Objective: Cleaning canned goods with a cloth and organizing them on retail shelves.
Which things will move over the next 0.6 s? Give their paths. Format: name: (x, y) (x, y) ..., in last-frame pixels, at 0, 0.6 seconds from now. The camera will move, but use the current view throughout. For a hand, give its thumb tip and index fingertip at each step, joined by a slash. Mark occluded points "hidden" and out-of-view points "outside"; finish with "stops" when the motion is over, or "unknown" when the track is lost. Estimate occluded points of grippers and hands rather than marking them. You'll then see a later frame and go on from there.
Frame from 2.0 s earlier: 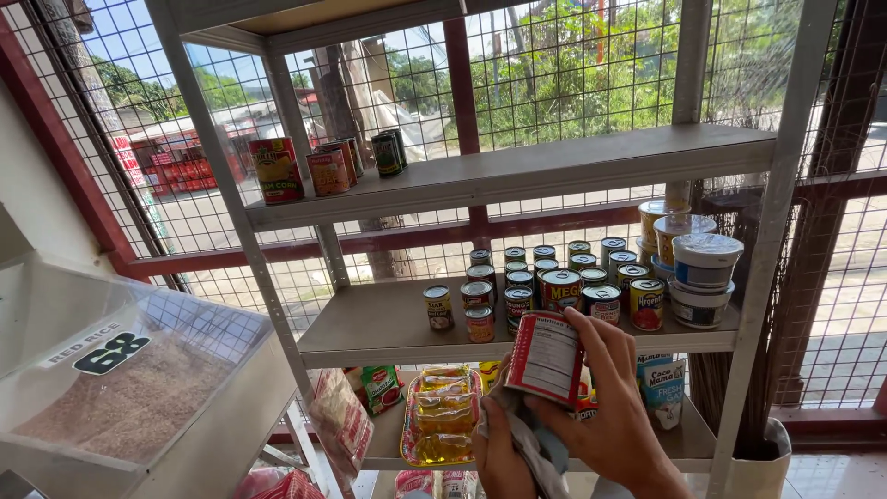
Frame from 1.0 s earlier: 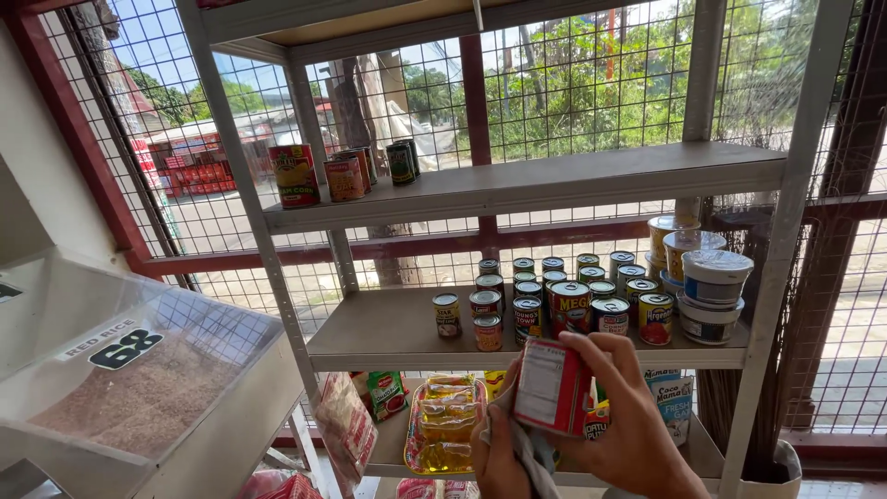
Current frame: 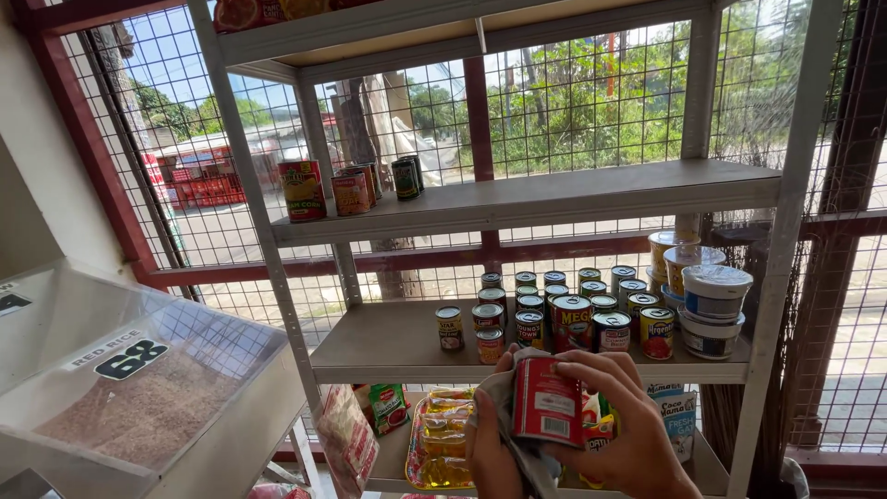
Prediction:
gray cleaning cloth: (513, 430) (496, 421)
left hand: (470, 397)/(509, 357) (452, 400)/(481, 361)
right hand: (547, 443)/(564, 359) (532, 444)/(553, 343)

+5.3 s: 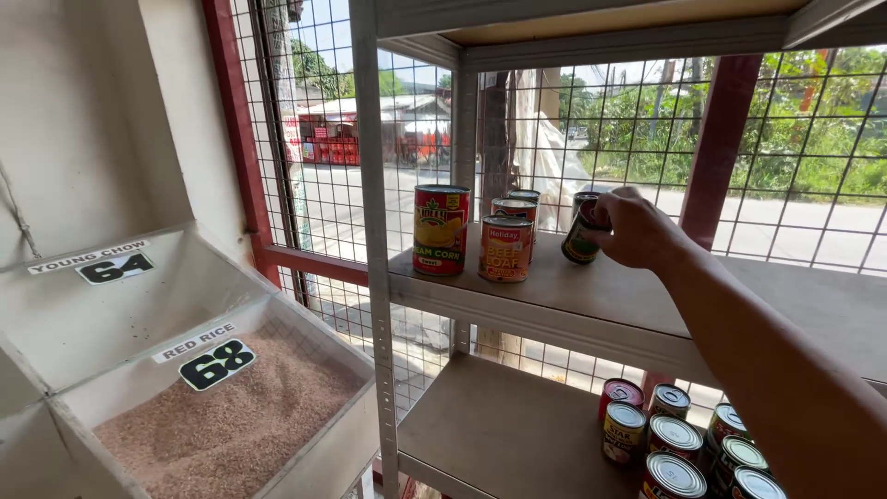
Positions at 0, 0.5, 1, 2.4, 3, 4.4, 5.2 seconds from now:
green can of peas: (585, 233) (884, 274) hidden outside outside outside outside
right hand: (591, 238)/(607, 226) (878, 231)/outside unknown

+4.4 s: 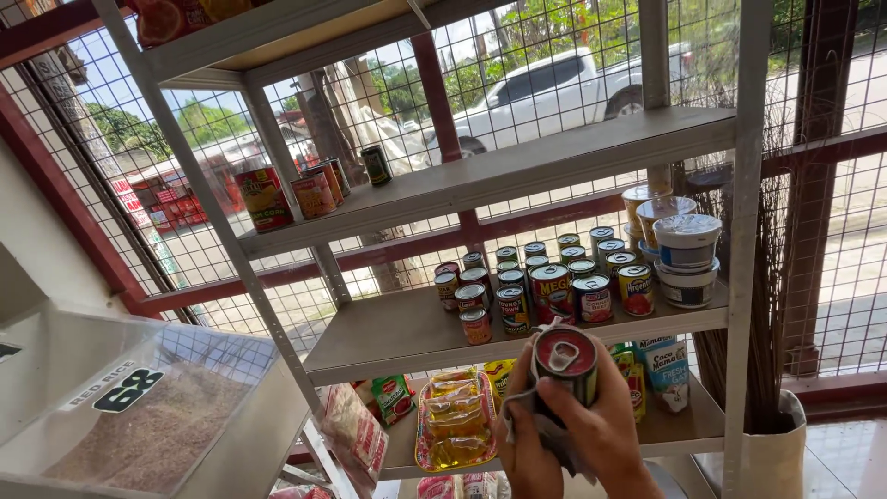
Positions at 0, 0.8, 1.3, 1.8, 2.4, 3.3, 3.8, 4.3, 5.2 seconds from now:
green can of peas: (564, 371) (575, 381) (607, 372) (573, 395) (601, 395) (577, 397) (586, 398) (610, 375) (602, 368)
gray cleaning cloth: (549, 427) (523, 406) (560, 417) (554, 428) (563, 425) (544, 399) (553, 420) (569, 430) (546, 421)
left hand: (508, 398)/(535, 347) (487, 401)/(525, 348) (526, 419)/(567, 368) (514, 396)/(542, 343) (520, 411)/(551, 357) (536, 420)/(540, 360) (532, 417)/(550, 357) (545, 426)/(567, 371) (519, 421)/(534, 355)
right hand: (550, 381)/(552, 342) (563, 393)/(569, 352) (614, 363)/(595, 342) (602, 380)/(572, 352) (626, 365)/(600, 352) (575, 405)/(584, 358) (613, 382)/(594, 351) (608, 369)/(597, 345) (598, 362)/(585, 336)

